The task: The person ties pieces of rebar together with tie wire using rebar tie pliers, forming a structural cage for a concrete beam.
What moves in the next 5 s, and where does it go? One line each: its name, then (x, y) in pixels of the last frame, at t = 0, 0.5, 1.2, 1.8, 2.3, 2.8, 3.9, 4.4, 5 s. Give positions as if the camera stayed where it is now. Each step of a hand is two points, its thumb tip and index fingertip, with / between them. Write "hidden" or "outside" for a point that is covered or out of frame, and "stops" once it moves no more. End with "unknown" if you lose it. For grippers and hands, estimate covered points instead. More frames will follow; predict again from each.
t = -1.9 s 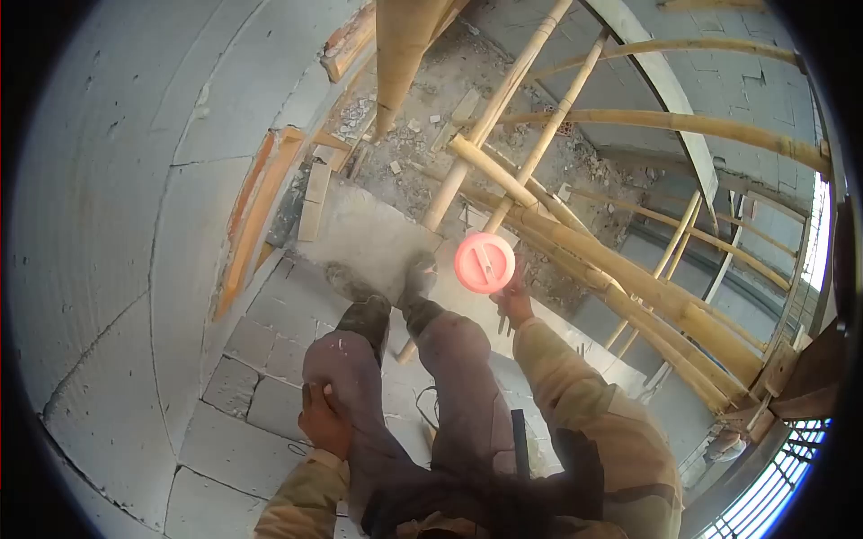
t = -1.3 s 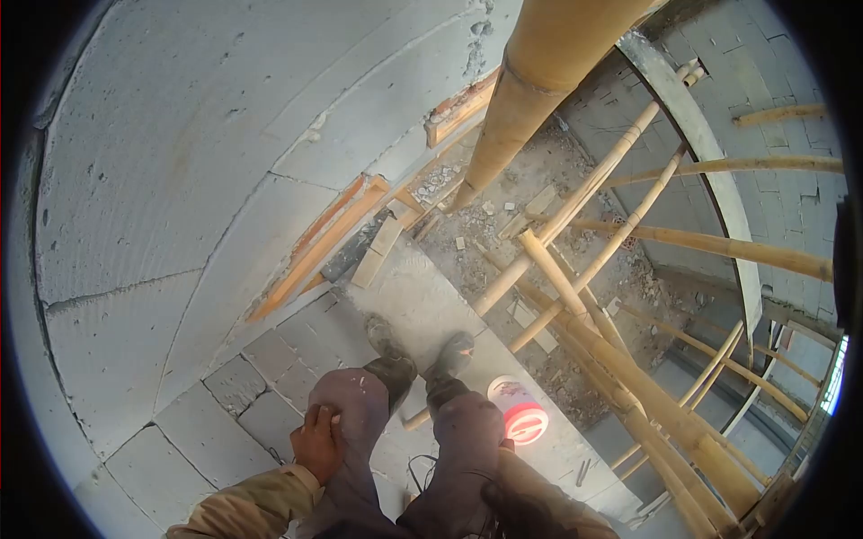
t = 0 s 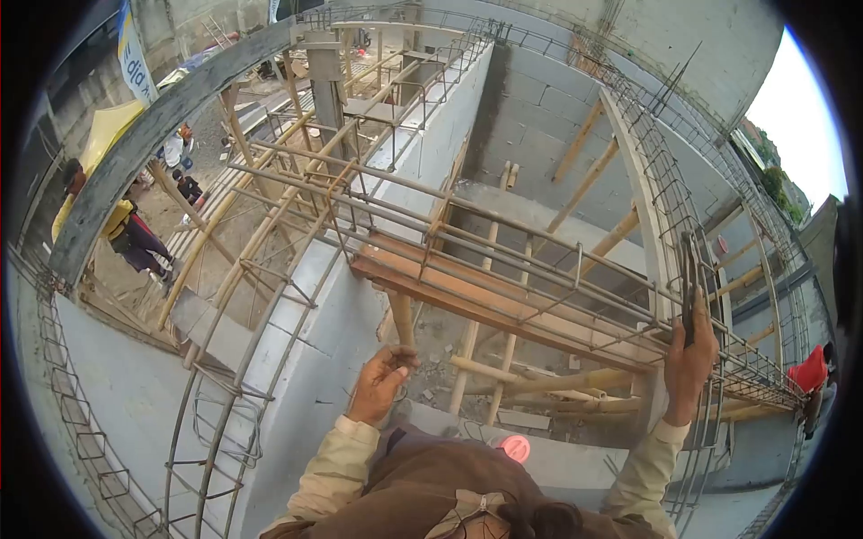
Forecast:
short steel rebar pieces: (689, 290) (687, 299) (677, 314) stops
thin tie wire: (407, 358) (386, 335) (404, 322) (444, 350) (374, 299) (338, 278) (288, 274) (330, 293) (451, 360)
left hand: (406, 371)/(411, 353) (379, 344)/(391, 333) (409, 313)/(397, 290) (346, 215)/(323, 225) (309, 213)/(319, 218) (288, 207)/(302, 196) (299, 218)/(308, 221) (299, 212)/(317, 214) (331, 175)/(330, 204)
right hand: (683, 324)/(699, 289) (682, 322)/(694, 296) (397, 329)/(391, 328) (441, 344)/(434, 347) (376, 275)/(372, 286) (349, 254)/(338, 261) (299, 272)/(284, 277) (340, 282)/(327, 297) (462, 351)/(450, 361)

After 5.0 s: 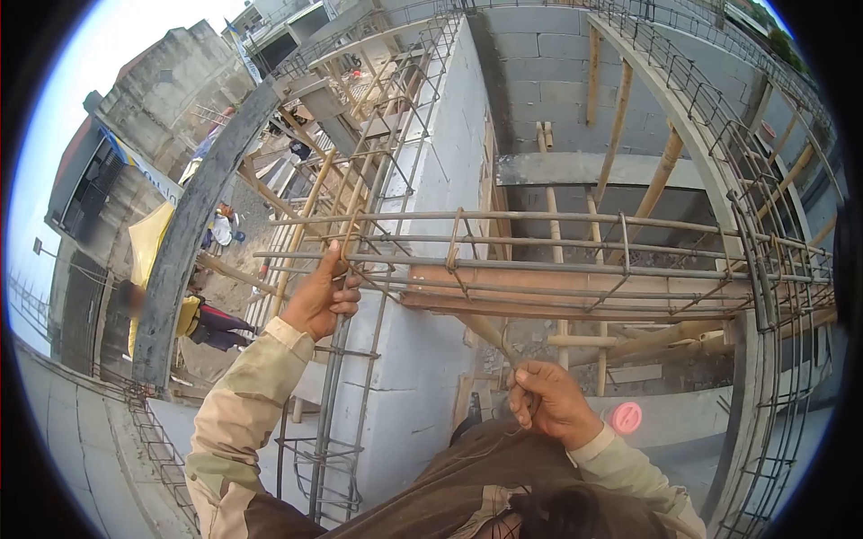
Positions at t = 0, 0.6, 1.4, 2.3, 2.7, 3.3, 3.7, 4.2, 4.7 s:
thin tie wire: (514, 381) (549, 380) (554, 368) (561, 370) (560, 369) (578, 376) (561, 383) (535, 380) (502, 391)
right hand: (523, 369)/(514, 382) (556, 365)/(549, 377) (564, 355)/(560, 366) (569, 359)/(565, 369) (567, 359)/(563, 369) (585, 362)/(579, 369) (567, 372)/(564, 379) (538, 371)/(534, 379) (503, 380)/(501, 390)

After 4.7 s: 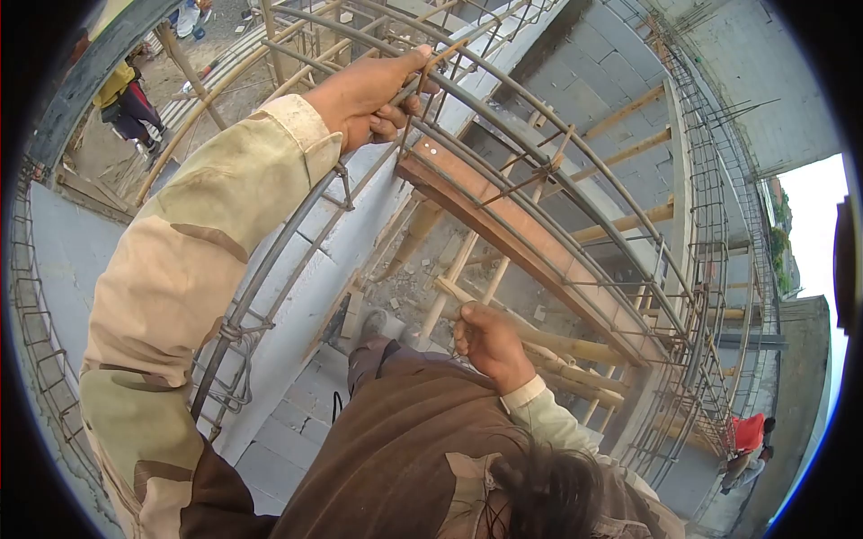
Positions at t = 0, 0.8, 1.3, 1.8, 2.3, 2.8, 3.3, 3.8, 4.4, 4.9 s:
thin tie wire: (461, 317) (423, 308) (496, 238) (510, 223) (522, 232) (511, 240) (498, 251) (480, 264) (447, 245) (439, 218)
left hand: (433, 51)/(428, 88) (427, 45)/(435, 90) (424, 47)/(429, 88) (429, 50)/(434, 85) (433, 49)/(423, 84) (418, 47)/(412, 89) (429, 45)/(419, 90) (427, 44)/(421, 84) (425, 47)/(426, 88) (424, 29)/(423, 74)
right hand: (468, 306)/(460, 315) (428, 298)/(421, 307) (510, 238)/(510, 232) (516, 225)/(516, 212) (521, 233)/(528, 216) (521, 243)/(533, 233) (519, 255)/(526, 236) (486, 263)/(474, 263) (464, 241)/(445, 260) (447, 207)/(438, 220)

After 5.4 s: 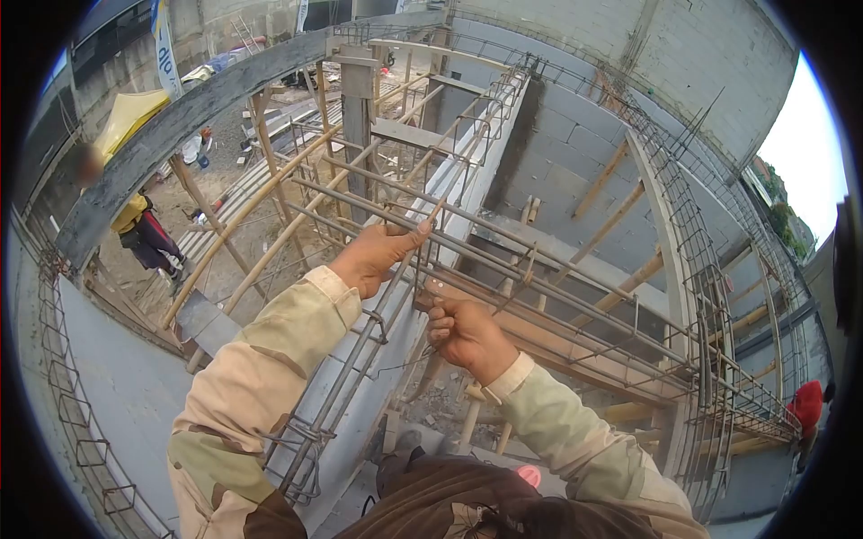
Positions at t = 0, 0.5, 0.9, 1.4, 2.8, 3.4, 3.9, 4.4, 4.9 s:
thin tie wire: (426, 323) (439, 331) (428, 305) (408, 295) (421, 207) (423, 248) (425, 246) (434, 232) (445, 218)
left hand: (430, 222)/(421, 240) (425, 262)/(420, 256) (396, 204)/(408, 220) (398, 232)/(414, 243) (414, 220)/(419, 228) (422, 222)/(420, 229) (424, 226)/(419, 230) (427, 229)/(421, 229) (427, 226)/(427, 226)
right hand: (436, 300)/(434, 301) (452, 326)/(446, 325) (438, 301)/(430, 303) (428, 287)/(416, 292) (423, 201)/(426, 189) (426, 266)/(426, 249) (428, 246)/(429, 240) (427, 236)/(434, 223) (458, 200)/(464, 202)

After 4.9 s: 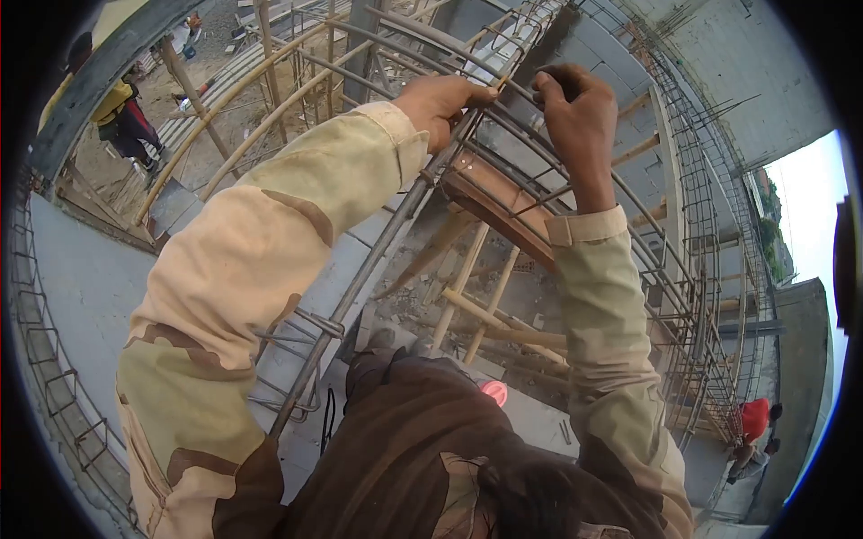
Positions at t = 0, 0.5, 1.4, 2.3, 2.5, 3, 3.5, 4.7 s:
thin tie wire: (519, 89) (486, 98) (476, 97) (490, 97) (496, 97) (496, 100) hidden (499, 79)
left hand: (494, 93)/(491, 94) (494, 94)/(493, 93) (453, 87)/(458, 84) (478, 96)/(479, 95) (495, 91)/(491, 100) (491, 92)/(491, 91) (478, 99)/(477, 96) (493, 66)/(478, 89)
right hand: (544, 73)/(545, 78) (494, 86)/(496, 85) (496, 86)/(493, 84) (511, 92)/(508, 93) (508, 89)/(503, 89) (511, 100)/(510, 96) (502, 92)/(501, 91) (513, 91)/(509, 92)

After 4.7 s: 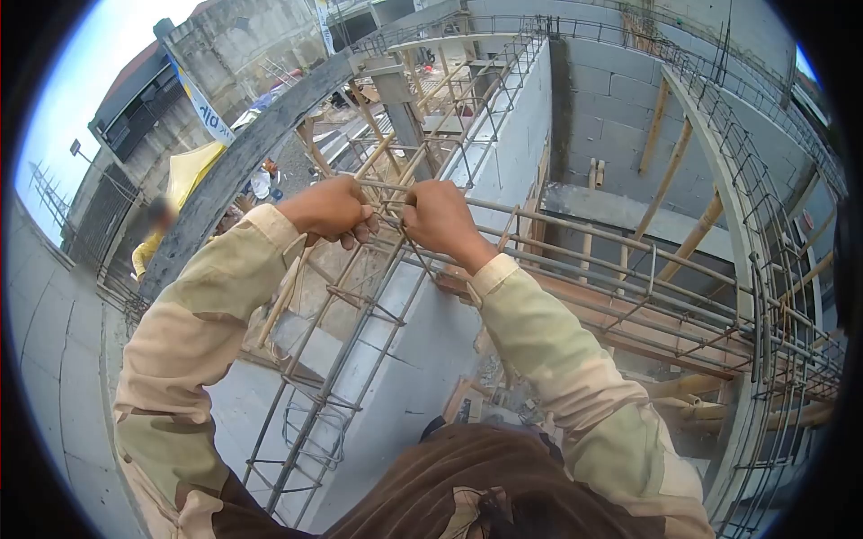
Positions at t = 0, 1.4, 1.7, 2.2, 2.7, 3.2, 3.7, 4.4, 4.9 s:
thin tie wire: (387, 210) hidden (373, 229) (376, 219) hidden hidden hidden hidden hidden
left hand: (368, 210)/(370, 229) (324, 201)/(358, 208) (356, 235)/(367, 232) (390, 213)/(401, 218) unknown
right hand: (409, 209)/(413, 209) (373, 246)/(370, 238) (385, 218)/(394, 220) (388, 226)/(392, 221) unknown

